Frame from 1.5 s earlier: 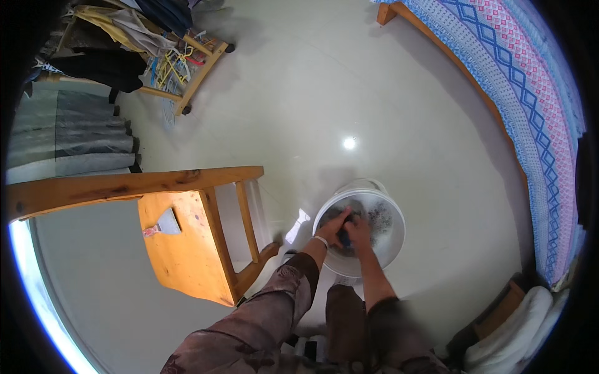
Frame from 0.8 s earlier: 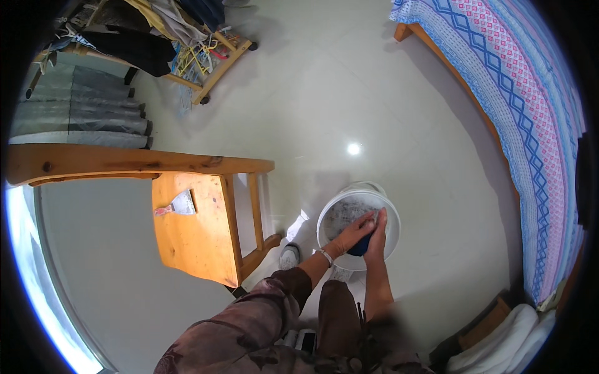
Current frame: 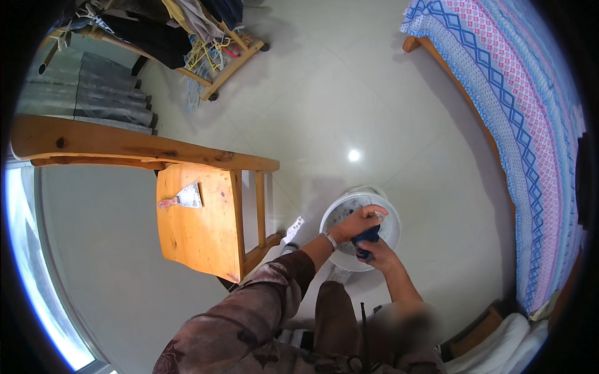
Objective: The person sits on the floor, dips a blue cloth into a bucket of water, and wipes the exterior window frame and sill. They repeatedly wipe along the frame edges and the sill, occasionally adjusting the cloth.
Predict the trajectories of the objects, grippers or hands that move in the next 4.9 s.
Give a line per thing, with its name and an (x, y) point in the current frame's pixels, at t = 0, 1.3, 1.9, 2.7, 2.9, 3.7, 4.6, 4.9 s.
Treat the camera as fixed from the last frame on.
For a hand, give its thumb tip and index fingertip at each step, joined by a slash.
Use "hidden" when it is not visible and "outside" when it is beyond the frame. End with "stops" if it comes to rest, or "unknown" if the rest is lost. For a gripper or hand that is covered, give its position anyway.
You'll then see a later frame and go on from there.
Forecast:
blue cloth: (366, 239) (255, 331) (109, 367) hidden hidden outside outside outside
left hand: (380, 221)/(385, 216) (208, 324)/(244, 296) unknown
right hand: (361, 241)/(359, 237) (288, 332)/(282, 314) (120, 359)/(103, 342) unknown

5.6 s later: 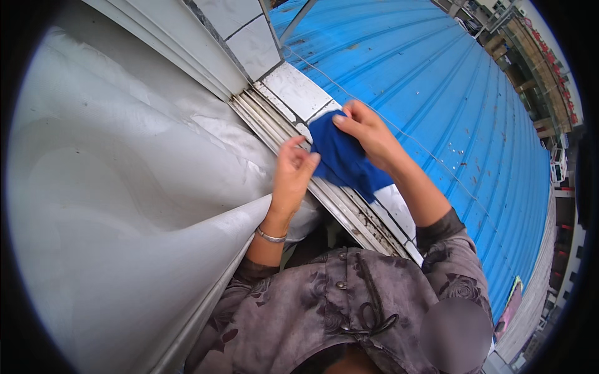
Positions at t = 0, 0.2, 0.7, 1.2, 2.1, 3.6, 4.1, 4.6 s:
blue cloth: (344, 155) (306, 124) (291, 108) (345, 140) (350, 153) (443, 219) (317, 123) (320, 126)
left hand: (315, 157)/(304, 139) (289, 153)/(278, 137) (275, 149)/(268, 135) (298, 150)/(297, 134) (321, 160)/(317, 143) (303, 157)/(287, 139) (314, 167)/(302, 148) (318, 166)/(306, 148)
right hand: (335, 120)/(348, 123) (284, 103)/(292, 97) (262, 106)/(258, 101) (325, 170)/(324, 163) (330, 102)/(333, 103) (450, 190)/(444, 189) (296, 127)/(289, 108) (298, 101)/(305, 96)

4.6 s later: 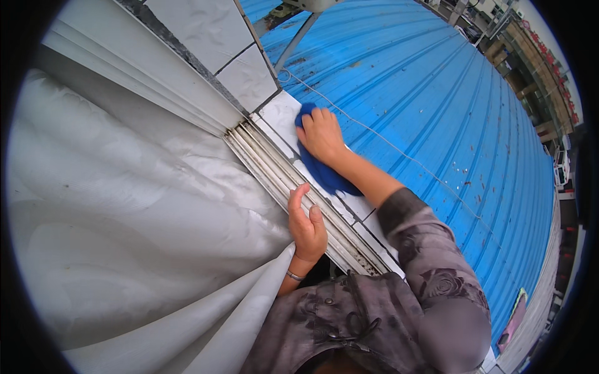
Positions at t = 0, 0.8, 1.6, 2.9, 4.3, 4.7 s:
blue cloth: (320, 159) (281, 121) (281, 116) (255, 66) (153, 44) (80, 28)
left hand: (316, 207)/(303, 188) (323, 207)/(311, 187) (324, 206)/(312, 186) (324, 203)/(312, 184) (327, 201)/(317, 183) (292, 192)/(280, 175)
right hand: (298, 133)/(304, 127) (267, 95)/(272, 85) (265, 84)/(270, 73) (236, 51)/(233, 37) (130, 22)/(119, 8) unknown

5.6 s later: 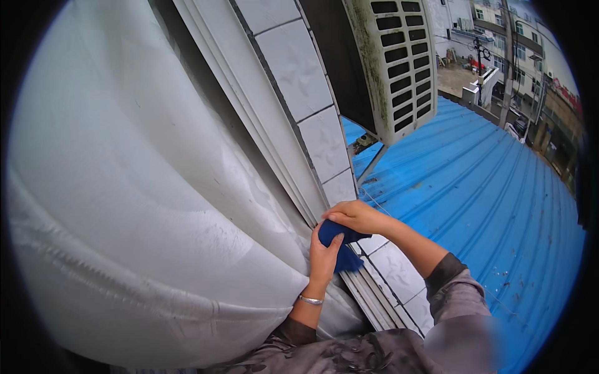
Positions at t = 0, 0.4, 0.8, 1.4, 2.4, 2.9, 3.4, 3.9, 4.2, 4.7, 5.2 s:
blue cloth: (341, 241) (359, 225) (378, 271) (354, 151) (289, 23) (280, 5) (306, 28) (241, 35) (288, 105) (308, 183) outside
left hand: (341, 234)/(322, 220) (346, 245)/(339, 233) (356, 267)/(363, 247) (262, 124)/(233, 123) (250, 91)/(224, 87) (253, 90)/(226, 86) (246, 93)/(225, 88) (239, 96)/(226, 87) (215, 114)/(221, 100) (215, 111)/(223, 97) (234, 104)/(230, 97)
right hand: (332, 219)/(326, 217) (366, 201)/(369, 198) (374, 260)/(368, 264) (349, 104)/(339, 111) outside outside outside outside (257, 78)/(251, 78) (301, 168)/(297, 167) outside

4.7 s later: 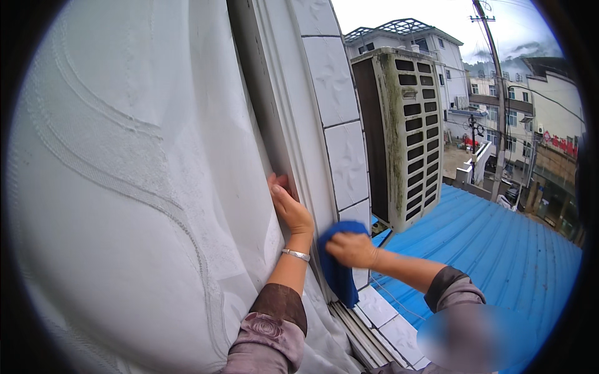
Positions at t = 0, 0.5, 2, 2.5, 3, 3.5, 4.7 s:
blue cloth: (341, 262) (323, 68) (342, 215) (289, 79) (303, 128) (315, 100) (347, 226)
left hand: (273, 185)/(275, 173) (291, 183)/(285, 174) (281, 182)/(281, 176) (289, 187)/(289, 180) (287, 189)/(285, 184) (286, 194)/(277, 185) (293, 148)/(275, 131)
right hand: (335, 248)/(332, 247) outside (323, 171)/(318, 153) (269, 7)/(260, 0) (287, 70)/(277, 58) (298, 33)/(295, 29) (338, 198)/(339, 183)

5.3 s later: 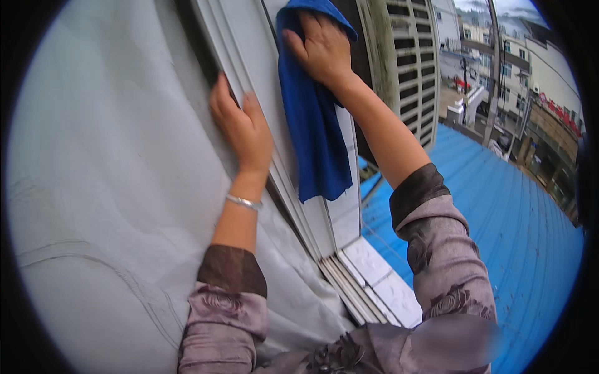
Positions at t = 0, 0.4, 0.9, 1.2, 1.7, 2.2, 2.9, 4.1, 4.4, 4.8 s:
blue cloth: (314, 108) (337, 212) (319, 121) (293, 121) (276, 58) (299, 99) outside (335, 242) (341, 220) (331, 229)
left hand: (250, 96)/(223, 78) (245, 95)/(219, 75) (249, 100)/(223, 81) (248, 102)/(222, 82) (252, 101)/(227, 79) (259, 97)/(231, 76) (258, 106)/(232, 84) (251, 94)/(224, 75) (240, 99)/(214, 79) (242, 97)/(214, 75)
right hand: (286, 38)/(297, 18) (322, 200)/(322, 186) (309, 77)/(298, 59) (274, 59)/(269, 38) outside (267, 25)/(264, 12) outside (333, 237)/(331, 232) (334, 203)/(340, 191) (345, 207)/(347, 198)

